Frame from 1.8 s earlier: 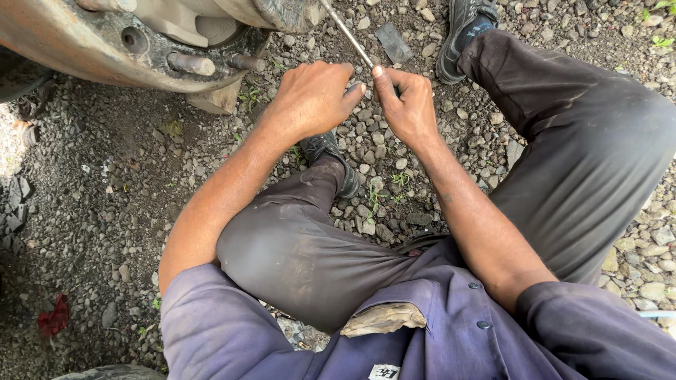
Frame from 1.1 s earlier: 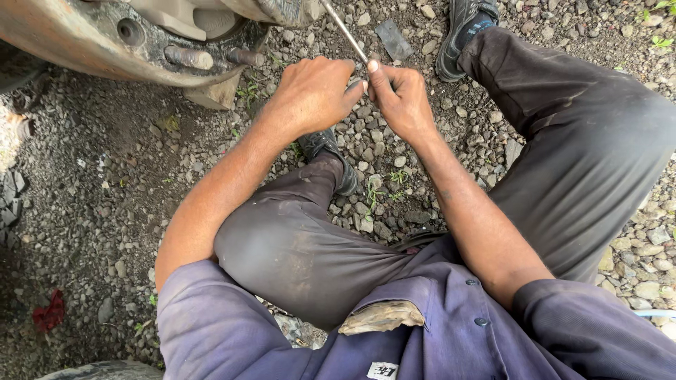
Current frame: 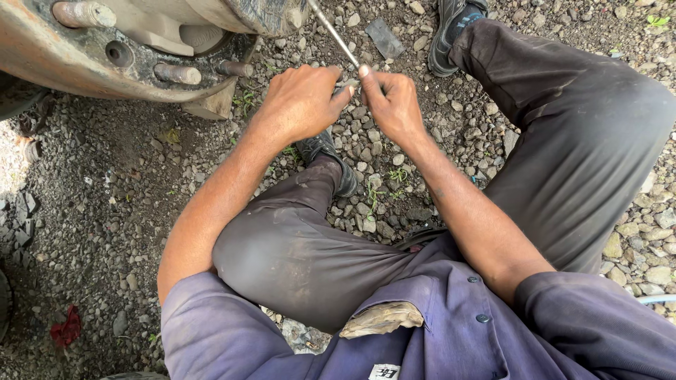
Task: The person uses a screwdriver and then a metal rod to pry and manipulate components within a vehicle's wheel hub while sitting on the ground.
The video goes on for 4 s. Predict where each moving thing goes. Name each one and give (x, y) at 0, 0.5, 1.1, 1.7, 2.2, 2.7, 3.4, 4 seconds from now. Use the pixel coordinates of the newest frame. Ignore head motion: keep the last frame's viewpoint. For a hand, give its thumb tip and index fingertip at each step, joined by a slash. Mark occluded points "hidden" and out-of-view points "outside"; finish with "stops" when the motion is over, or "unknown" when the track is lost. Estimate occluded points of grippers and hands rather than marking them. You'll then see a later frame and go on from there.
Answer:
right hand: (364, 69)/(368, 104) (364, 64)/(365, 102) (363, 61)/(364, 101) (363, 67)/(364, 104) (362, 67)/(361, 106) (359, 68)/(360, 106) stops

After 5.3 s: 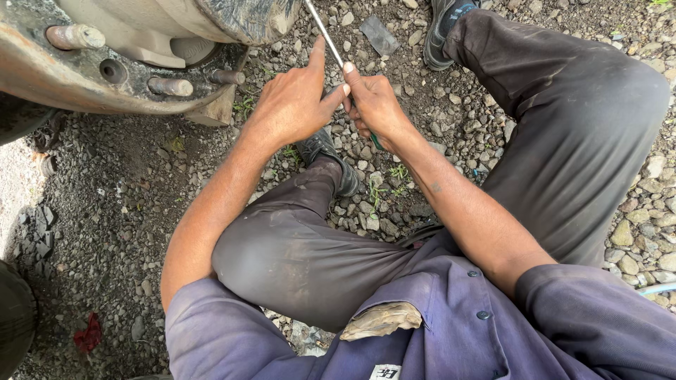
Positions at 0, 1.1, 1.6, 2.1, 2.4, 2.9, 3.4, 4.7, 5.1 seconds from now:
left hand: (340, 94)/(310, 35) (346, 90)/(323, 87) (345, 94)/(322, 91) (344, 94)/(321, 91) (347, 93)/(323, 90) (345, 94)/(322, 93) (346, 95)/(322, 94) (344, 92)/(321, 60) (343, 93)/(320, 68)
right hand: (352, 65)/(352, 108) (350, 76)/(352, 106) (353, 69)/(357, 106) (352, 69)/(355, 106) (354, 74)/(357, 111) (353, 73)/(356, 104) (355, 75)/(359, 105) (351, 77)/(355, 107) (351, 80)/(352, 106)

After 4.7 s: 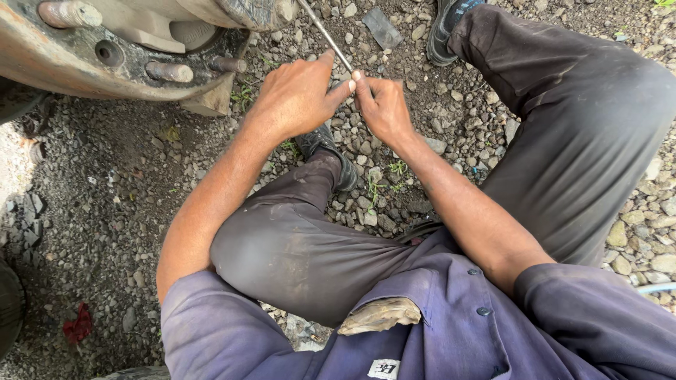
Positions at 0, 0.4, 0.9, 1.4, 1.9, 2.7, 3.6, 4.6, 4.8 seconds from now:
green-handled flat screwdriver: (351, 70) (350, 71) (352, 65) (354, 67) (354, 71) (357, 64) (349, 59) (356, 57) (358, 55)
left hand: (349, 86)/(326, 53) (348, 87)/(324, 61) (346, 90)/(323, 56) (346, 91)/(323, 72) (349, 91)/(325, 63) (350, 89)/(330, 65) (353, 65)/(337, 75) (345, 39)/(348, 63) (342, 39)/(348, 63)
right hand: (355, 71)/(358, 103) (355, 74)/(355, 101) (358, 71)/(360, 98) (363, 75)/(359, 98) (360, 74)/(358, 86) (360, 67)/(364, 92) (358, 67)/(364, 102) (367, 62)/(371, 90) (369, 62)/(375, 87)

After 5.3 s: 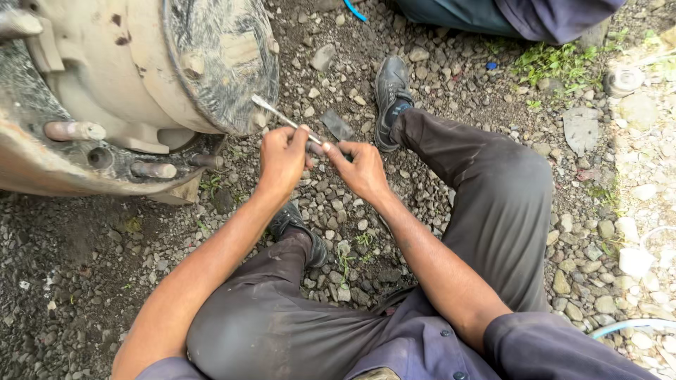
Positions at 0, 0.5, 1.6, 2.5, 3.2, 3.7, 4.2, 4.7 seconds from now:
green-handled flat screwdriver: (316, 140) (313, 140) (316, 138) (317, 150) (308, 122) (303, 131) (301, 126) (286, 123)
left hand: (305, 131)/(313, 146) (307, 129)/(314, 147) (310, 123)/(313, 143) (301, 111)/(311, 131) (297, 111)/(312, 128) (298, 109)/(310, 108) (293, 106)/(311, 106) (271, 94)/(297, 104)
right hand: (329, 148)/(335, 162) (327, 149)/(332, 169) (325, 147)/(328, 172) (326, 185)/(315, 134) (305, 144)/(303, 110) (300, 148)/(297, 112) (299, 146)/(297, 105) (294, 162)/(286, 116)

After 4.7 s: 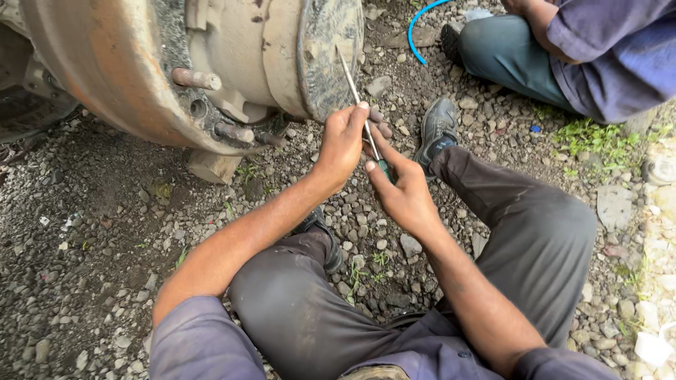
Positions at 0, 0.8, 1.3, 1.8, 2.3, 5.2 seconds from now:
green-handled flat screwdriver: (369, 131) (369, 122) (388, 114) (374, 122) (373, 116) (381, 112)
left hand: (363, 102)/(379, 118) (352, 94)/(377, 105) (341, 86)/(337, 104) outside outside (291, 2)/outside
right hand: (368, 165)/(372, 124) (377, 155)/(376, 122) (385, 151)/(391, 115) (369, 152)/(381, 110) (366, 141)/(371, 110) (379, 117)/(374, 76)

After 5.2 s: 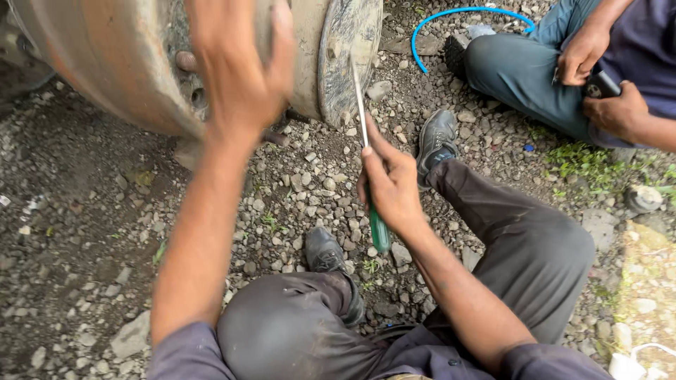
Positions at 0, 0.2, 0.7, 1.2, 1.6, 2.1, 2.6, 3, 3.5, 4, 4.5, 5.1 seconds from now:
green-handled flat screwdriver: (365, 142) (374, 138) (381, 146) (395, 131) (407, 110) (408, 106) (408, 98) (402, 103) (401, 92) (398, 96) (398, 93) (398, 105)
left hand: (291, 39)/(285, 7) (377, 123)/(391, 103) (388, 153)/(409, 122) (395, 97)/(416, 63) (399, 95)/(417, 61) (394, 122)/(414, 91) (393, 121)/(412, 89) (391, 121)/(406, 88) (384, 122)/(406, 85) (391, 122)/(403, 90) (391, 124)/(402, 94) (391, 127)/(403, 100)
right hand: (363, 147)/(362, 108) (373, 142)/(365, 137) (382, 157)/(375, 168) (415, 189)/(427, 126) (403, 158)/(430, 116) (406, 155)/(430, 113) (408, 149)/(425, 114) (402, 149)/(420, 111) (400, 148)/(419, 112) (401, 145)/(409, 111) (399, 147)/(406, 116) (399, 150)/(411, 118)

